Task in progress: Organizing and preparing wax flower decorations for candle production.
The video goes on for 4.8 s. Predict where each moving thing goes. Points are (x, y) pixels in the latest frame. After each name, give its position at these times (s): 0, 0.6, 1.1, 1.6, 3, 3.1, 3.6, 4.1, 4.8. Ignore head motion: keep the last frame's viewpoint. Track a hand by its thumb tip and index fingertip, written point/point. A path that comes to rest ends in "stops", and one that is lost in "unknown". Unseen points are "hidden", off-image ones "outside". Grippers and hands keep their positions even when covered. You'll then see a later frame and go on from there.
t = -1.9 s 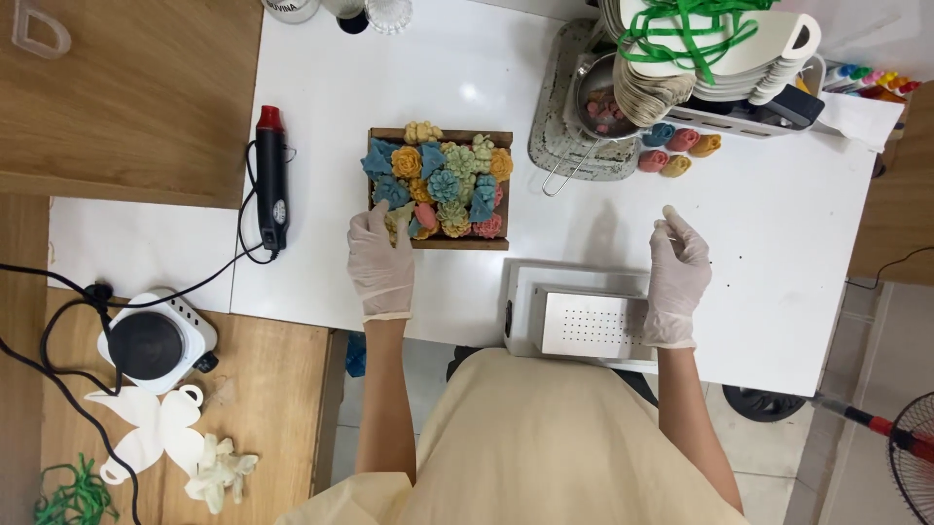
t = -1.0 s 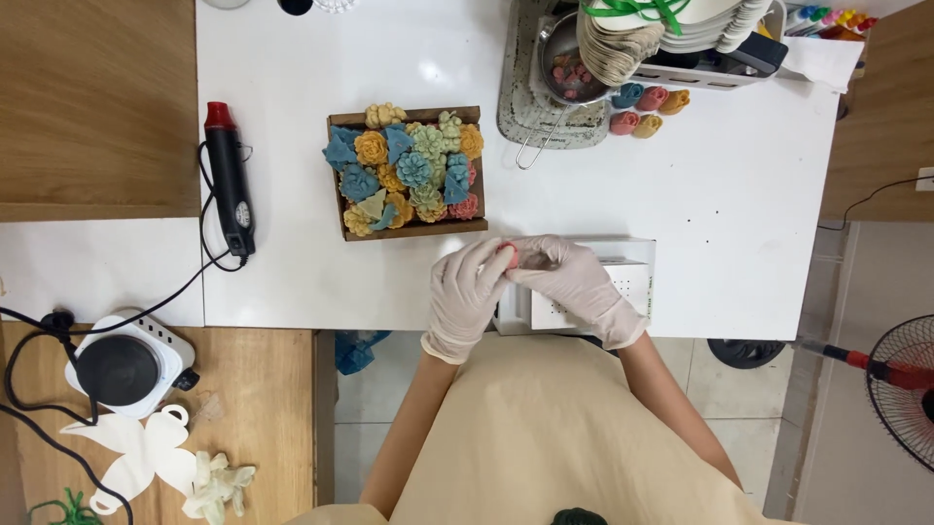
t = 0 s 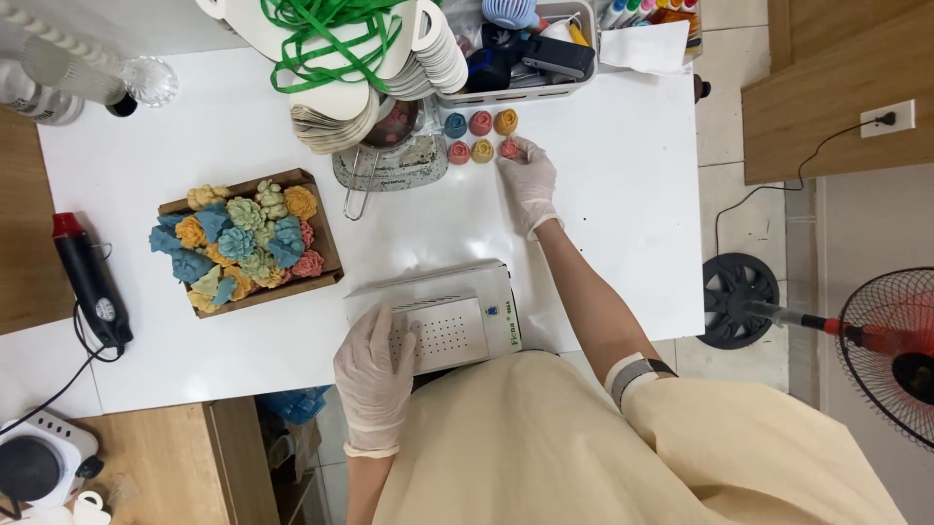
blue wax tree: (286, 241) (286, 241) (286, 241) (286, 241) (292, 258) (314, 269) (386, 275) (498, 230) (519, 121)
left hand: (411, 331)/(386, 304) (407, 330)/(381, 304) (308, 336)/(269, 316) (271, 331)/(235, 310) (314, 266)/(268, 239) (337, 277)/(295, 243) (408, 288)/(379, 241) (484, 274)/(454, 220) (472, 307)/(439, 272)
right hand: (500, 154)/(511, 140) (499, 159)/(513, 143) (493, 174)/(514, 152) (500, 156)/(516, 142) (440, 270)/(456, 240) (398, 283)/(408, 248) (392, 291)/(401, 254) (497, 248)/(499, 222) (526, 114)/(508, 110)

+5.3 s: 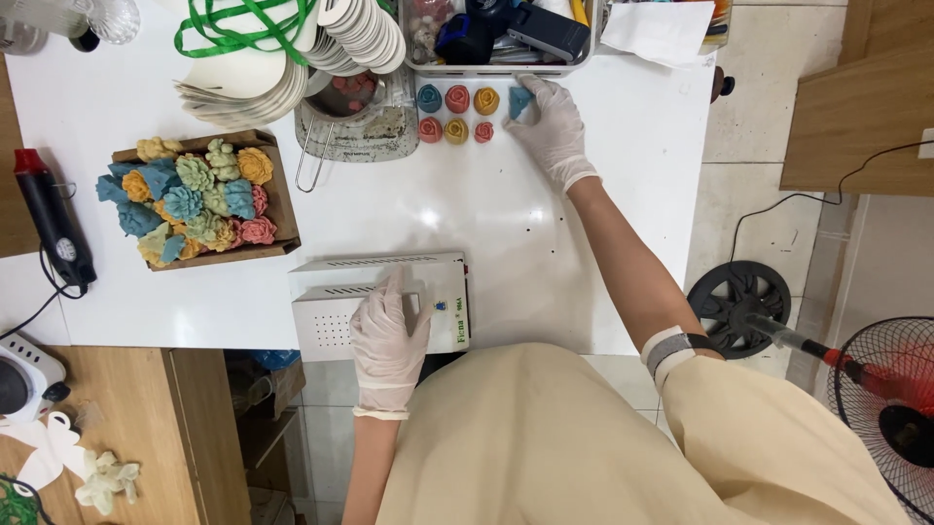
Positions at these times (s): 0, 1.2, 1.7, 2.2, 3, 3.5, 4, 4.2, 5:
blue wax tree: (158, 176) (158, 176) (158, 176) (185, 153) (404, 246) (471, 243) (514, 141) (504, 126) (521, 123)
left hand: (430, 309)/(396, 268) (399, 316)/(357, 283) (187, 255)/(154, 242) (215, 155)/(166, 135) (410, 271)/(415, 230) (469, 264)/(471, 215) (443, 245)/(425, 186) (420, 254)/(407, 199) (408, 260)/(398, 202)
right hand: (506, 124)/(519, 75) (509, 120)/(532, 70) (504, 177)/(538, 137) (447, 227)/(482, 192) (419, 251)/(421, 219) (469, 266)/(474, 227) (505, 156)/(521, 132) (497, 143)/(511, 111) (508, 141)/(527, 111)

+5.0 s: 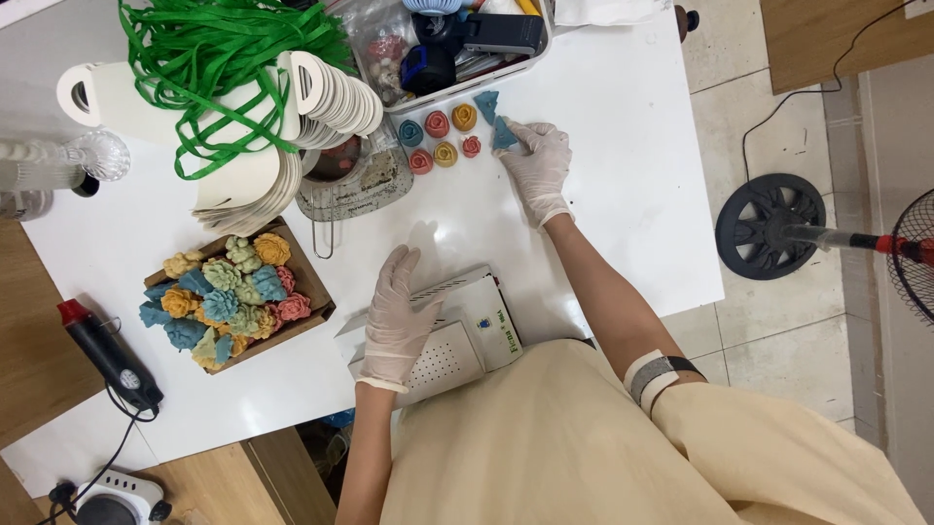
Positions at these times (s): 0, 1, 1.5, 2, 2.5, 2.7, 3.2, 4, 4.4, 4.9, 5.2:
left hand: (440, 300)/(415, 250) (429, 307)/(396, 266) (418, 324)/(383, 284) (429, 322)/(395, 281) (428, 322)/(398, 280) (429, 322)/(398, 280) stops
right hand: (496, 156)/(506, 123) (500, 157)/(510, 124) (498, 156)/(508, 128) (490, 167)/(500, 136) (494, 166)/(502, 132) (494, 167)/(508, 129) (498, 161)/(503, 134) (473, 165)/(481, 135) (473, 167)/(485, 131) (492, 164)/(508, 133) (492, 160)/(506, 133)

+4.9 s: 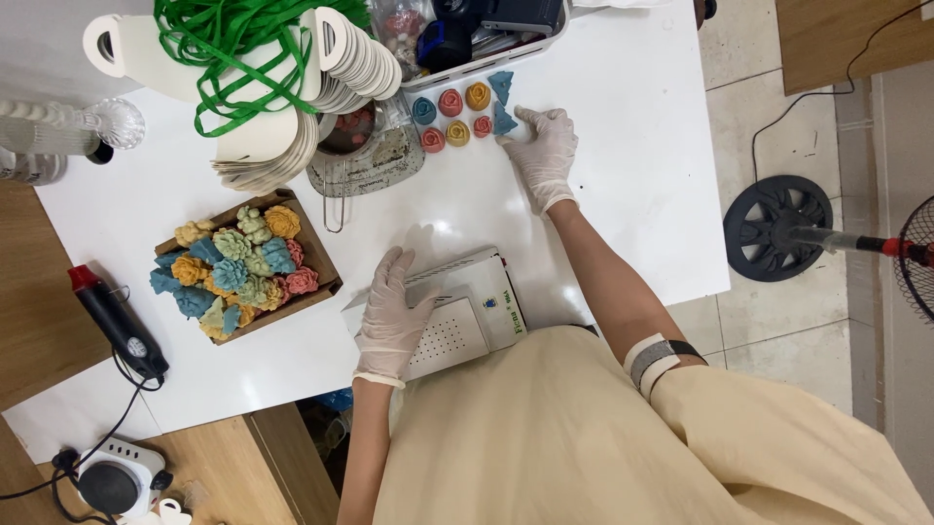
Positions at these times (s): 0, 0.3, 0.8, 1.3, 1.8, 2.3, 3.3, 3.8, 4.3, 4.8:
blue wax tree: (165, 276) (165, 276) (165, 276) (165, 276) (165, 276) (165, 276) (137, 261) (190, 308) (289, 342) (298, 349)
left hand: (437, 292)/(409, 252) (436, 291)/(409, 253) (437, 295)/(408, 254) (435, 296)/(408, 254) (434, 296)/(404, 259) (297, 286)/(277, 276) (139, 257)/(125, 258) (200, 318)/(177, 315) (285, 350)/(262, 346) (292, 356)/(268, 353)
right hand: (499, 143)/(517, 112) (500, 139)/(515, 112) (500, 137)/(514, 109) (499, 139)/(513, 112) (506, 134)/(523, 100) (498, 189)/(501, 162) (479, 241)/(478, 222) (548, 130)/(531, 93) (505, 83)/(499, 60) (505, 89)/(499, 64)

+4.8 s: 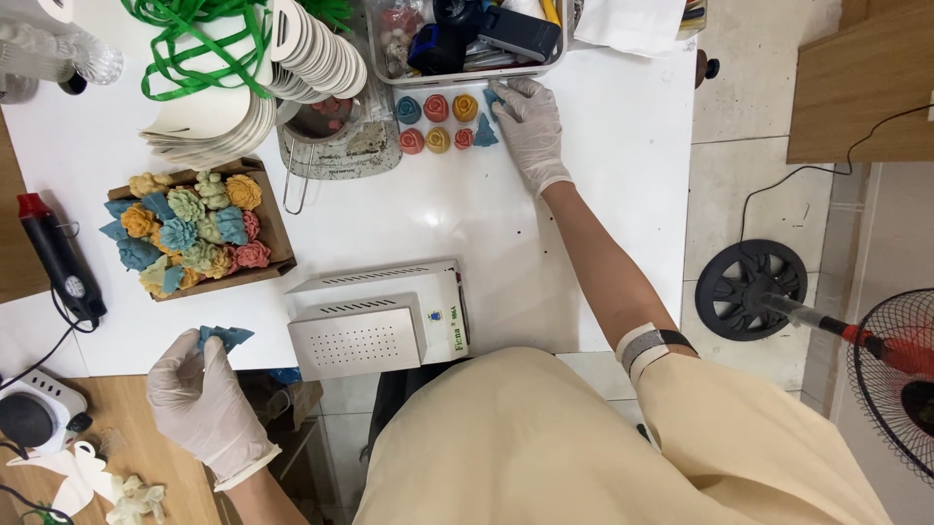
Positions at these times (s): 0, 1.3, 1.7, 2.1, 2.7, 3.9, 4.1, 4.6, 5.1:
blue wax tree: (222, 338) (231, 345) (232, 343) (240, 339) (283, 305) (470, 246) (474, 231) (471, 259) (538, 129)
left hand: (217, 343)/(192, 336) (224, 351)/(201, 344) (225, 350)/(203, 344) (233, 346)/(211, 340) (281, 308)/(258, 299) (464, 238)/(464, 212) (463, 242)/(461, 214) (475, 247)/(471, 222) (454, 239)/(447, 213)
right hand: (495, 108)/(493, 82) (486, 157)/(483, 125) (487, 155)/(483, 126) (487, 156)/(485, 127) (493, 155)/(503, 118) (469, 272)/(469, 220) (470, 260)/(472, 212) (480, 275)/(471, 226) (531, 150)/(542, 116)

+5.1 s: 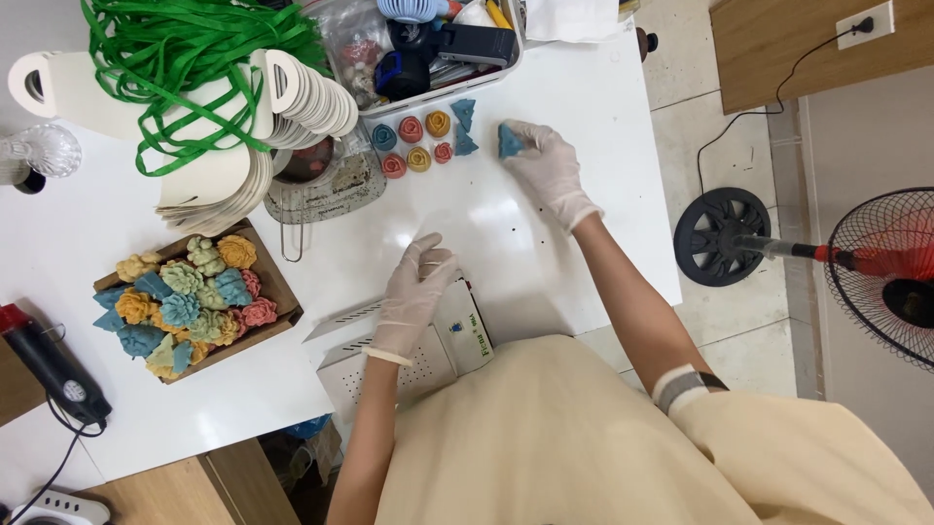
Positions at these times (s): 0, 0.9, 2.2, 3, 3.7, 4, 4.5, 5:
blue wax tree: (509, 141) (492, 132) stops
left hand: (455, 263)/(440, 239) (455, 276)/(443, 251) (446, 284)/(432, 258) (419, 310)/(408, 284) (332, 335)/(331, 315) (343, 336)/(343, 315) stops
right hand: (507, 162)/(510, 128) (489, 146)/(491, 116) (487, 150)/(491, 120) (496, 114)/(475, 91) (505, 134)/(466, 107) (506, 135)/(466, 107) (506, 133)/(465, 106) (510, 126)/(468, 105)

